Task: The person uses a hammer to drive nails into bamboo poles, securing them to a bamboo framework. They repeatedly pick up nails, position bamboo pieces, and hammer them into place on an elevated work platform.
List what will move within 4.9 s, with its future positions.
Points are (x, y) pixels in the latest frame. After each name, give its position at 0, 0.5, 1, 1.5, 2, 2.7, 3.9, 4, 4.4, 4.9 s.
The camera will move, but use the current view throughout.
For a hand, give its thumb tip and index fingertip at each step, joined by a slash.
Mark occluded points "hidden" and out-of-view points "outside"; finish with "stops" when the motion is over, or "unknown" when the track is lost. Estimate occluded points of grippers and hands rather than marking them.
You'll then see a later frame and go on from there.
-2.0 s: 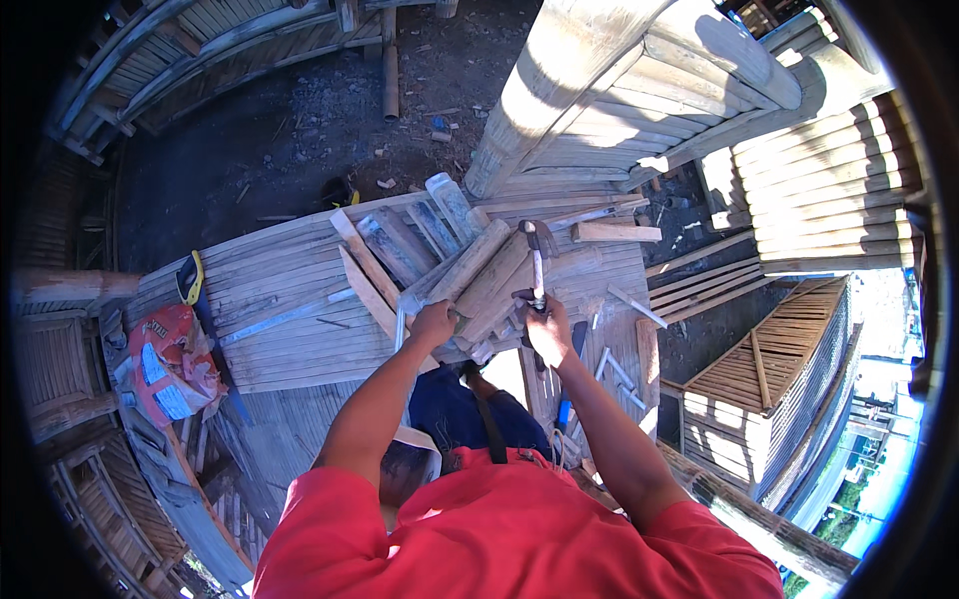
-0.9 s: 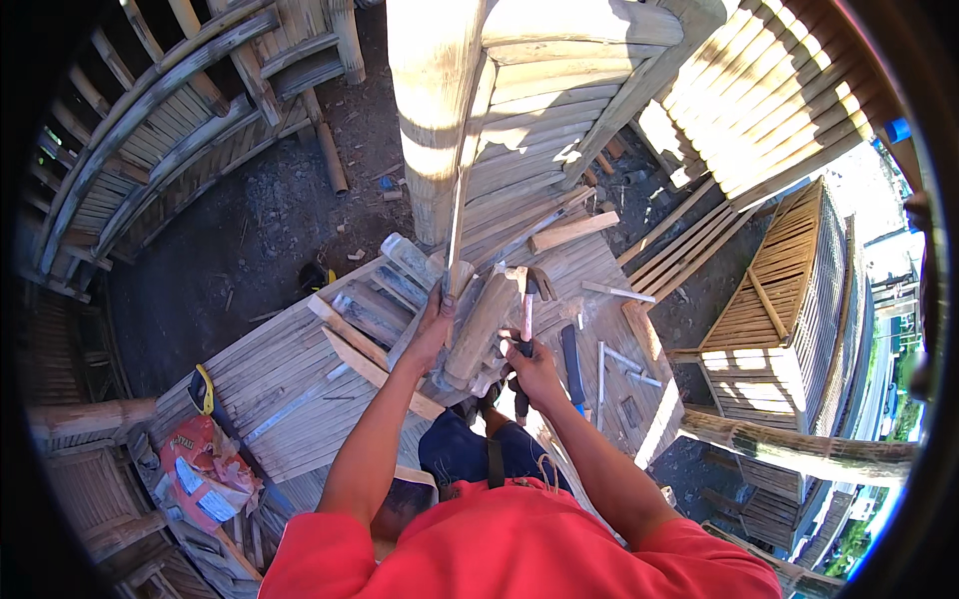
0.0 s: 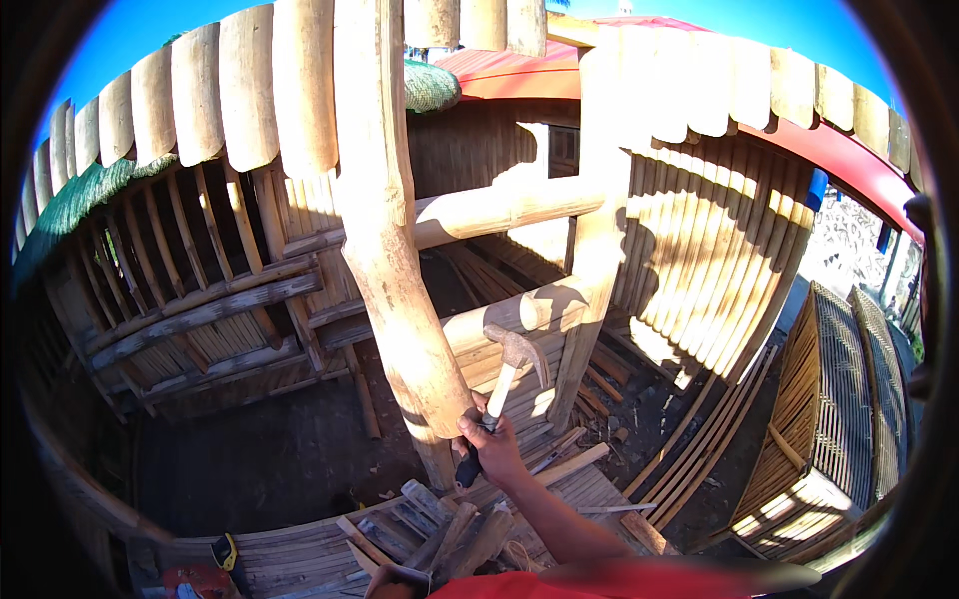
claw hammer: (499, 394) (621, 122) (595, 57) (599, 58) (600, 61) (647, 119) (639, 91) (617, 81) (664, 81) (608, 90)
pale bamboo slat: (415, 337) (562, 40) (561, 10) (561, 19) stops
left hand: (415, 587)/(413, 586) (458, 313)/(470, 301) (553, 5)/(565, 1) (577, 23)/(580, 13) (580, 27)/(577, 20) (574, 24)/(575, 13) (576, 54)/outside (571, 58)/outside (564, 66)/outside (553, 71)/outside
right hand: (459, 420)/(465, 393) (571, 105)/(582, 94) (561, 48)/(568, 43) (565, 52)/(574, 43) (565, 51)/(573, 41) (630, 145)/(628, 132) (635, 99)/(624, 100) (616, 94)/(607, 102) (636, 89)/(624, 92) (605, 105)/(593, 116)

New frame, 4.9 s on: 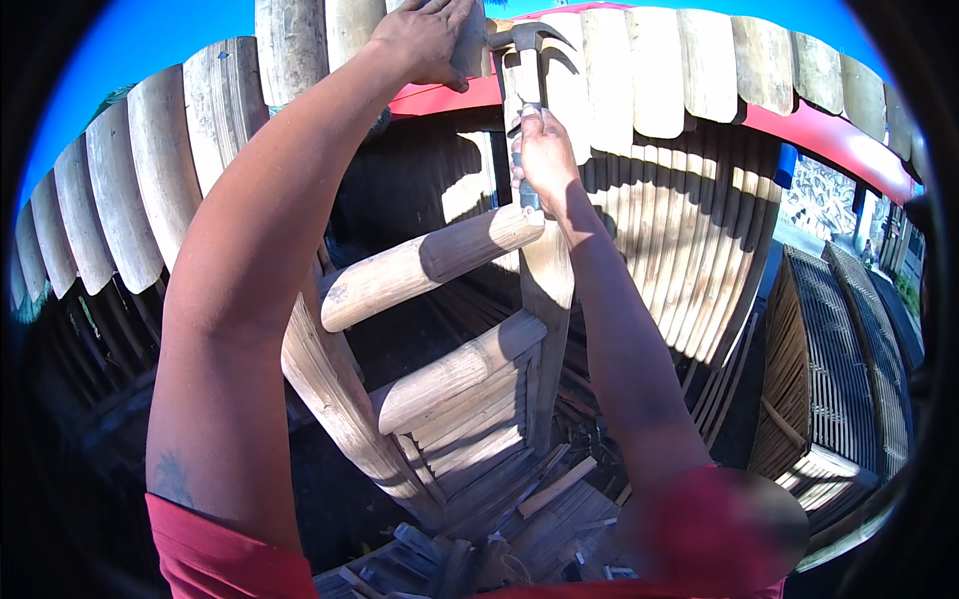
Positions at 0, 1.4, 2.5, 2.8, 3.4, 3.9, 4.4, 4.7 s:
claw hammer: (529, 99) (434, 474) (574, 71) (560, 62) (525, 63) (597, 84) (519, 377) (457, 563)
left hand: (458, 89)/outside outside (460, 24)/(466, 14) (459, 22)/(463, 11) (422, 25)/outside (421, 11)/outside (390, 306)/(400, 286) (402, 590)/(407, 583)
right hand: (527, 119)/(515, 134) (445, 495)/(448, 498) (548, 112)/(548, 115) (524, 100)/(532, 99) (517, 101)/(524, 108) (538, 102)/(544, 92) (480, 399)/(477, 394) (451, 579)/(452, 575)

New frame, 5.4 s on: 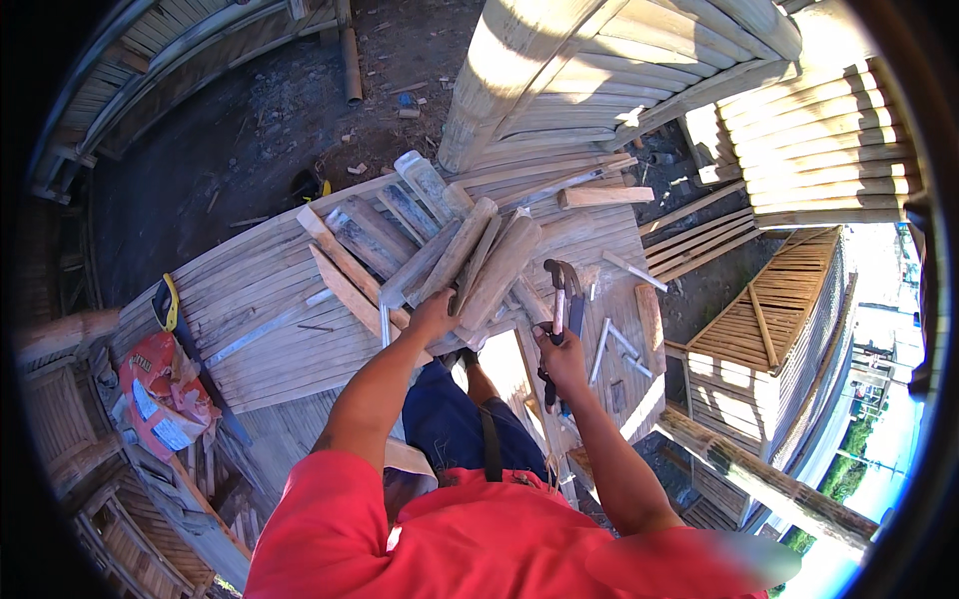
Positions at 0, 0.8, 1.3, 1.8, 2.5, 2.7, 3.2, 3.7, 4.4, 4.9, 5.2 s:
claw hammer: (557, 317) (542, 325) (532, 323) (546, 325) (551, 286) (631, 265) (630, 242) (906, 193) hidden hidden hidden
green-stained bamboo slat: (478, 262) (478, 262) (478, 262) (510, 274) (840, 342) hidden hidden hidden hidden hidden hidden
weathered gray bamboo slat: (420, 265) (424, 268) (424, 283) (417, 288) (417, 288) (417, 288) (417, 288) (417, 288) hidden hidden hidden
left hand: (459, 313)/(456, 297) (430, 304)/(427, 274) (412, 309)/(411, 302) (488, 308)/(464, 280) (517, 221)/(496, 198) (482, 288)/(488, 287) (394, 382)/(396, 363) (662, 73)/(703, 89) unknown
right hand: (535, 330)/(536, 333) (520, 337)/(521, 341) (512, 333)/(511, 337) (526, 334)/(525, 338) (517, 299)/(528, 272) (592, 274)/(596, 228) (576, 264)/(586, 195) unknown

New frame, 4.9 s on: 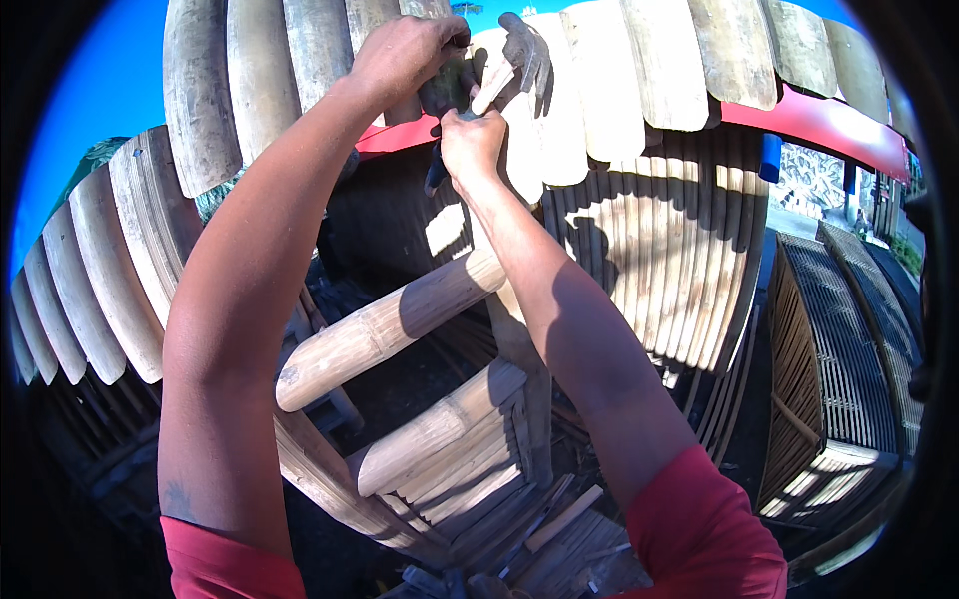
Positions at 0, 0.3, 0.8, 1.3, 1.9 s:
claw hammer: (487, 93) (484, 102) (519, 129) (564, 102) (541, 108)
right hand: (449, 112)/(469, 89) (444, 111)/(467, 92) (512, 170)/(525, 150) (527, 125)/(535, 118) (510, 132)/(513, 133)

